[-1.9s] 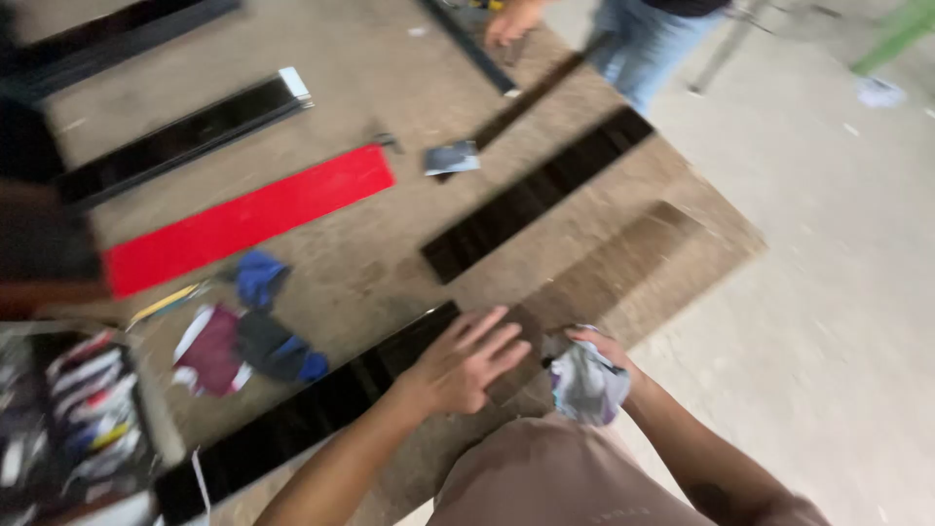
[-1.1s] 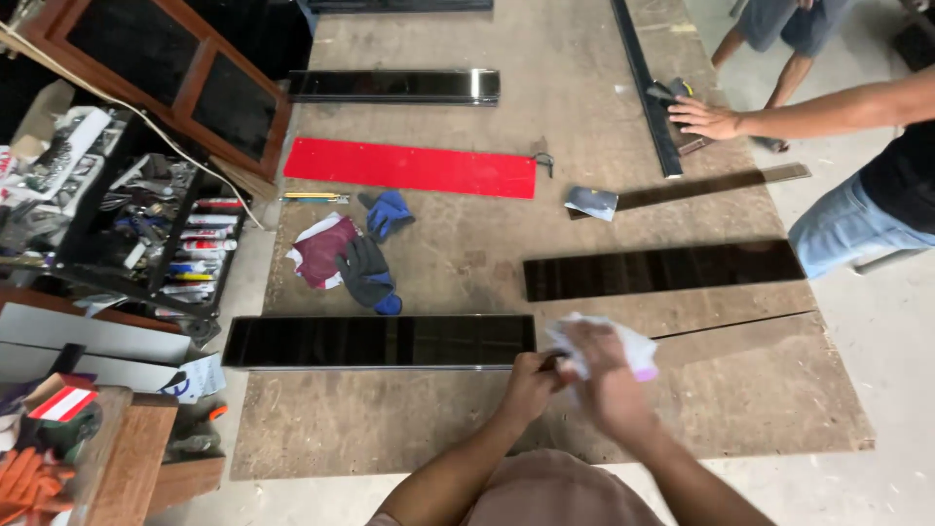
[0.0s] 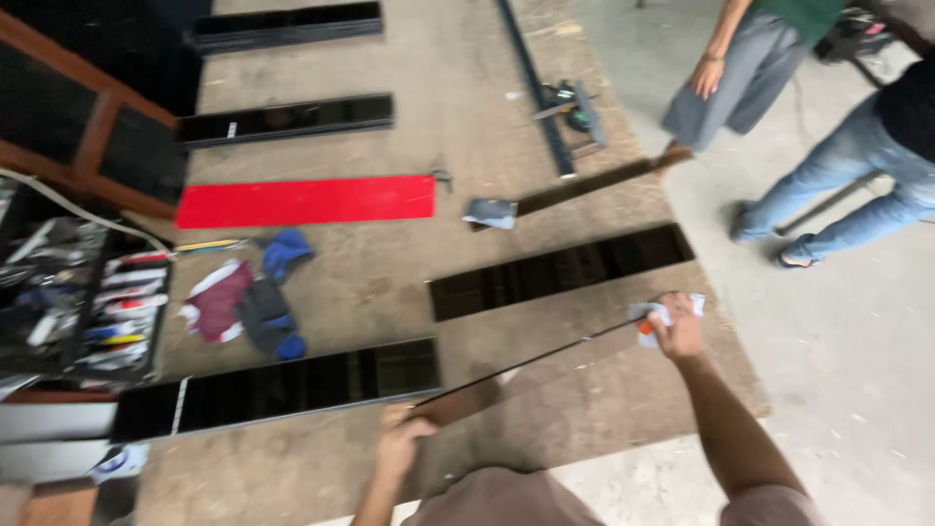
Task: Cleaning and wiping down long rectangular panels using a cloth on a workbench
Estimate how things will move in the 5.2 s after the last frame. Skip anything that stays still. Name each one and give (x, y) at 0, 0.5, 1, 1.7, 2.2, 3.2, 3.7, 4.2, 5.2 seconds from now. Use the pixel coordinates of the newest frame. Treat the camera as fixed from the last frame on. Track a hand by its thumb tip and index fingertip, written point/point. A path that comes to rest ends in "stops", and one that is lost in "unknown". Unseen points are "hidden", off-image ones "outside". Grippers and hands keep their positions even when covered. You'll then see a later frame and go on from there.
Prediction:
white patchwork cloth: (665, 317) (670, 298) (587, 317) (523, 353) (539, 350) (647, 327) (567, 348) (591, 354) (421, 395)
long tinted glass panel: (548, 368) (555, 355) (543, 355) (528, 347) (530, 358) (531, 362) (533, 366) (531, 364) (534, 342)
left hand: (433, 428)/(436, 433) (420, 423)/(435, 393) (416, 418)/(440, 378) (424, 360)/(432, 371) (381, 366)/(435, 374) (389, 377)/(430, 393) (417, 424)/(439, 437) (372, 385)/(422, 390) (359, 352)/(403, 353)
right hand: (648, 313)/(650, 309) (670, 287)/(669, 288) (606, 328)/(609, 302) (560, 364)/(534, 364) (534, 342)/(524, 337) (629, 304)/(639, 297) (566, 336)/(557, 314) (565, 332)/(587, 315) (381, 408)/(386, 369)

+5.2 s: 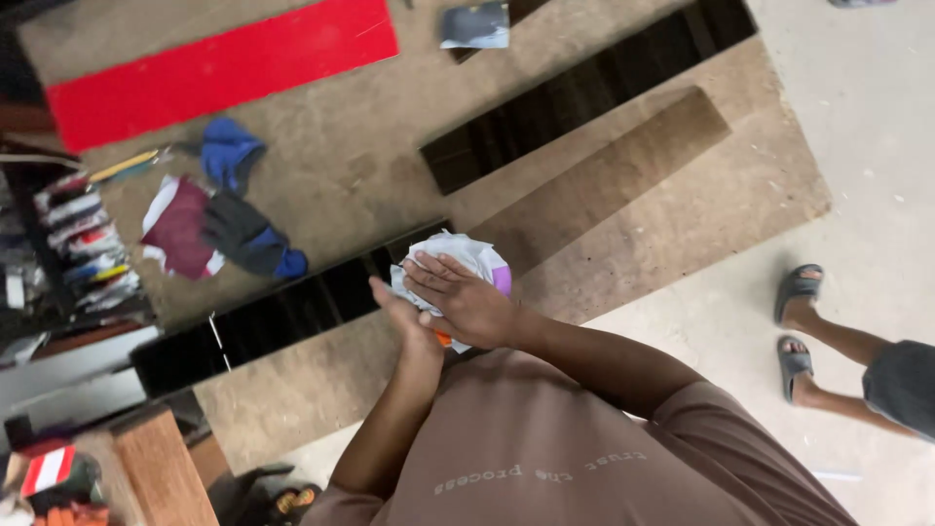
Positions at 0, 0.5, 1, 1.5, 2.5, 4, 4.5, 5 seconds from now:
white patchwork cloth: (453, 285) (607, 283) (624, 257) stops
long tinted glass panel: (577, 205) (565, 199) (578, 182) (588, 176) (562, 92) (589, 84) stops
left hand: (373, 264)/(421, 247) (419, 257)/(454, 253) (409, 254)/(435, 268) (400, 238)/(444, 240) (388, 126)/(421, 138) unknown
right hand: (422, 321)/(411, 276) (623, 269)/(623, 271) (627, 194)/(620, 197) (608, 182)/(603, 179) (600, 73)/(600, 74) (394, 149)/(393, 163) (431, 220)/(427, 197) (464, 253)/(461, 215)

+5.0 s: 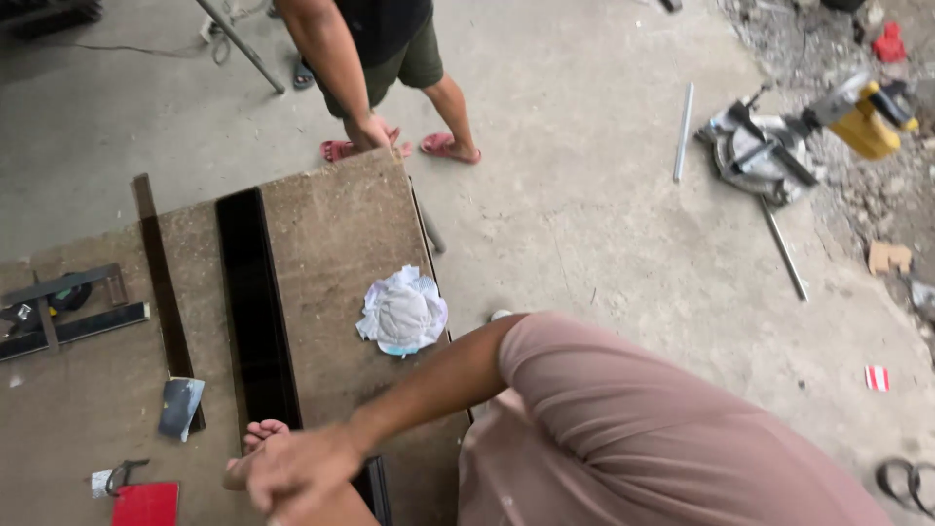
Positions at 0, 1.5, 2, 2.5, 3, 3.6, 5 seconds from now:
long tinted glass panel: (373, 492) (373, 492) (373, 492) (373, 492) (373, 492) outside outside
left hand: (270, 327)/(290, 307) outside outside outside outside outside outside
right hand: outside/(273, 512) (348, 469)/(377, 475) (313, 503)/(319, 511) outside outside outside (330, 508)/(352, 484)

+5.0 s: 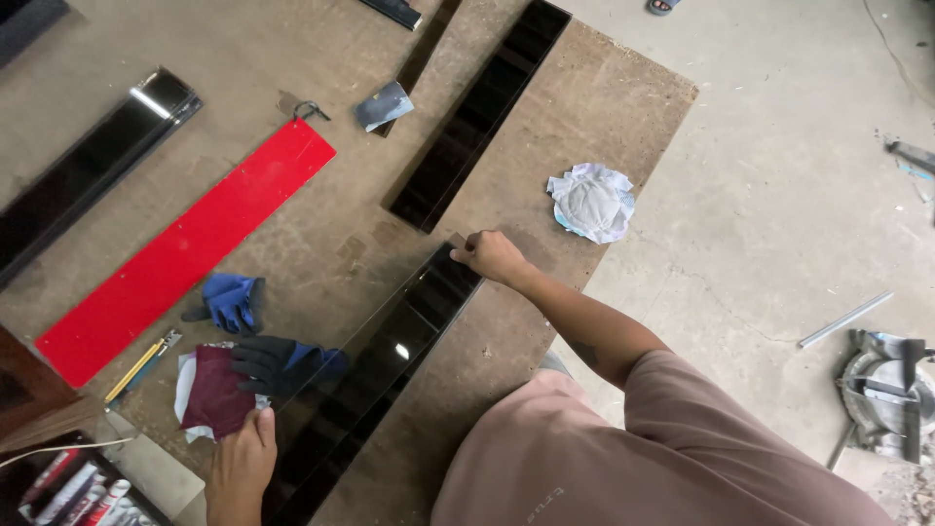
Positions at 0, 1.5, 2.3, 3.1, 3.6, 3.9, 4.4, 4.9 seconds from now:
white patchwork cloth: (592, 202) (668, 87) (609, 164) (624, 168) (676, 119) (587, 150) (536, 177) (587, 112)
long tinted glass panel: (365, 358) (593, 160) (581, 177) (598, 171) (610, 153) (607, 147) (603, 144) (613, 131)
left hand: (268, 411)/(265, 423) (571, 144)/(554, 179) (571, 147)/(552, 175) (494, 238)/(520, 224) (507, 243)/(531, 229) (546, 239)/(531, 213) (549, 246)/(529, 231) (553, 232)/(514, 209)
right hand: (452, 252)/(471, 256) (660, 104)/(665, 89) (609, 164)/(605, 173) (634, 165)/(615, 169) (678, 127)/(673, 135) (571, 172)/(569, 145) (534, 218)/(520, 199) (568, 147)/(559, 147)

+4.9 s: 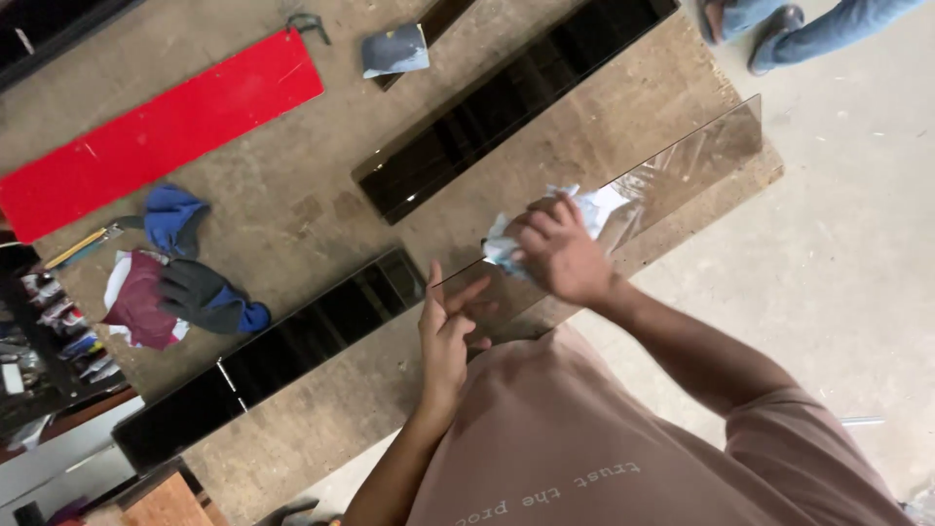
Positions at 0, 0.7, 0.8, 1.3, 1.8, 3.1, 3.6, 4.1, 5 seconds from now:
white patchwork cloth: (538, 234) (678, 140) (706, 115) (689, 128) (643, 166) (678, 169) (665, 170) (604, 193) (416, 340)
long tinted glass panel: (606, 216) (593, 219) (592, 215) (548, 218) (532, 239) (521, 262) (517, 248) (519, 251) (498, 272)
left hand: (471, 319)/(448, 271) (453, 320)/(449, 282) (448, 317)/(444, 279) (374, 332)/(362, 310) (383, 346)/(384, 330) (357, 349)/(390, 340) (342, 336)/(382, 328) (323, 335)/(387, 323) (342, 327)/(384, 325)
right hand: (501, 262)/(502, 245) (652, 156)/(653, 142) (692, 133)/(690, 124) (728, 133)/(699, 112) (630, 165)/(632, 171) (647, 166)/(668, 142) (635, 169)/(658, 146) (559, 215)/(570, 180) (399, 402)/(374, 362)

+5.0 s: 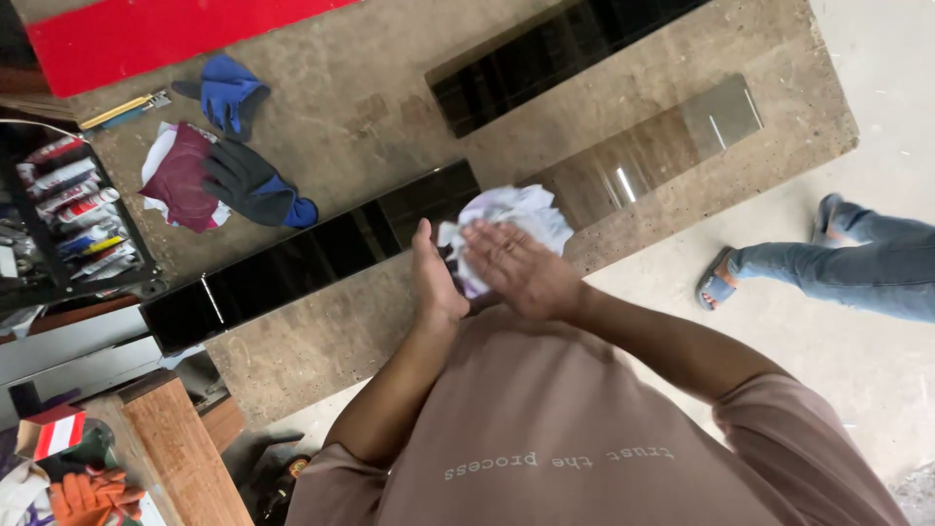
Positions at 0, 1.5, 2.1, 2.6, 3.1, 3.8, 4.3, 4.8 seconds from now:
white patchwork cloth: (508, 234) (759, 144) (823, 143) (785, 132) (760, 66) (750, 41) (573, 134) (615, 131)
long tinted glass panel: (606, 175) (657, 171) (697, 190) (682, 176) (637, 104) (644, 113) (679, 129) (715, 111)
left hand: (427, 214)/(463, 223) (453, 254)/(421, 216) (541, 276)/(556, 245) (468, 208)/(558, 196) (498, 111)/(531, 126) (496, 119)/(523, 140) (503, 156)/(499, 202) (530, 152)/(549, 180)
right hand: (480, 295)/(463, 250) (717, 158)/(697, 152) (797, 161)/(771, 157) (770, 144)/(740, 148) (743, 79)/(712, 59) (740, 48)/(739, 9) (529, 173)/(509, 111) (593, 117)/(589, 114)

